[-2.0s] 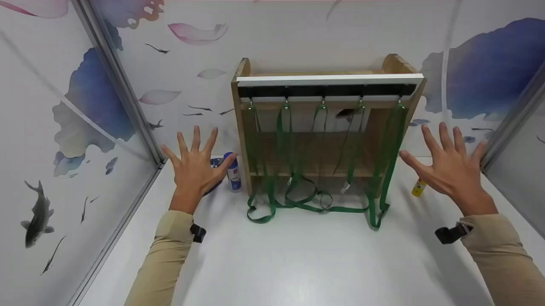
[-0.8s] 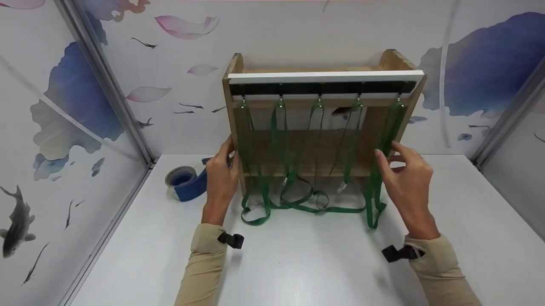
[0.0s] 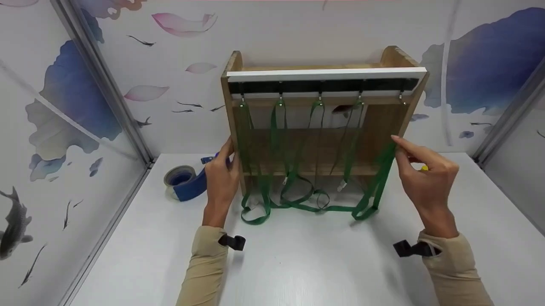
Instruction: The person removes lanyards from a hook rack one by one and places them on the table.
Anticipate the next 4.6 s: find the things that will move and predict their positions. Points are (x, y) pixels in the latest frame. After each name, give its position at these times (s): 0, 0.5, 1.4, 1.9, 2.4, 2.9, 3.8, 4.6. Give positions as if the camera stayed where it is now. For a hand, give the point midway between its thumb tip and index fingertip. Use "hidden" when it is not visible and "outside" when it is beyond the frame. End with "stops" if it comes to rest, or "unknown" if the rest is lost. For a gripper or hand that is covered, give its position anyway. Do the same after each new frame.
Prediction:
green lanyard: (380, 180) (384, 184) (381, 186) (399, 204) (381, 220) (377, 219) (390, 210) (408, 212)
right hand: (402, 142) (403, 145) (403, 151) (414, 172) (384, 213) (371, 225) (392, 213) (394, 183)

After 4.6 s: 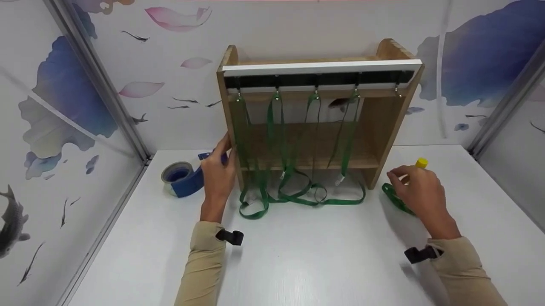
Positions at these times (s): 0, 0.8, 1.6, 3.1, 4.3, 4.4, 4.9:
green lanyard: (345, 160) (339, 152) (345, 152) (351, 195) (344, 210) (343, 209) (361, 199)
right hand: (390, 176) (342, 141) (359, 133) (367, 164) (337, 202) (338, 207) (366, 202)

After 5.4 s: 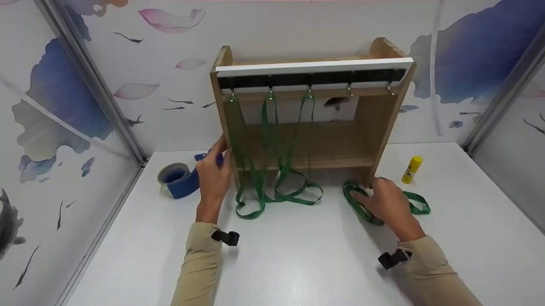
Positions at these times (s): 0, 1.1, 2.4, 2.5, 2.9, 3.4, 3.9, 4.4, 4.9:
green lanyard: (298, 158) (294, 149) (311, 184) (314, 188) (316, 186) (318, 197) (320, 203) (322, 218) (322, 223)
right hand: (361, 190) (295, 143) (324, 143) (325, 149) (329, 154) (327, 165) (327, 173) (317, 197) (311, 210)

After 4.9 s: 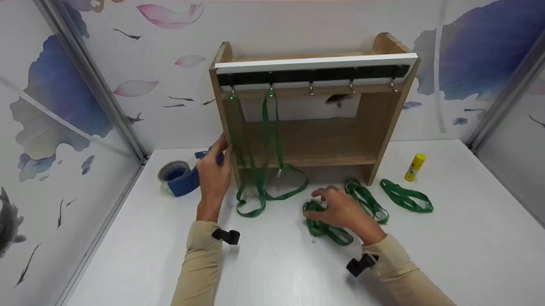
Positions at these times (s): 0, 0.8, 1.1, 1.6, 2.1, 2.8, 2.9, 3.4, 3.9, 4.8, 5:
green lanyard: (323, 224) (325, 207) (325, 209) (330, 206) stops
green lanyard: (275, 153) (275, 153) (275, 153) (275, 153) (275, 153) (269, 147) (270, 144) (274, 189) (278, 194) (289, 213) (288, 218)
right hand: (312, 208) (323, 193) (330, 190) (333, 169) (283, 148) (273, 140) (276, 136) (280, 154) (287, 166) (287, 183) (285, 200)

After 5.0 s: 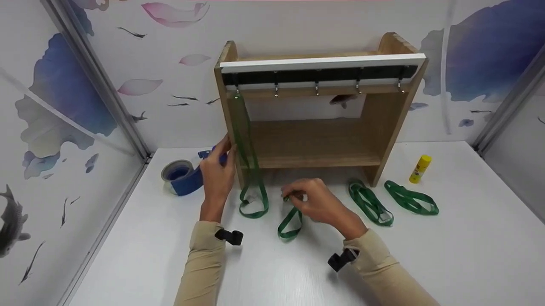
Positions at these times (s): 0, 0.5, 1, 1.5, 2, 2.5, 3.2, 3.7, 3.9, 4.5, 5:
green lanyard: (247, 159) (247, 159) (247, 159) (247, 159) (247, 159) (247, 159) (248, 156) (249, 157) (250, 155) (249, 170) (244, 173)
left hand: (238, 141) (238, 141) (239, 143) (238, 143) (236, 143) (254, 142) (248, 142) (259, 145) (252, 142) (249, 138) (244, 140)
right hand: (289, 200) (288, 233) (289, 217) (390, 148) stops

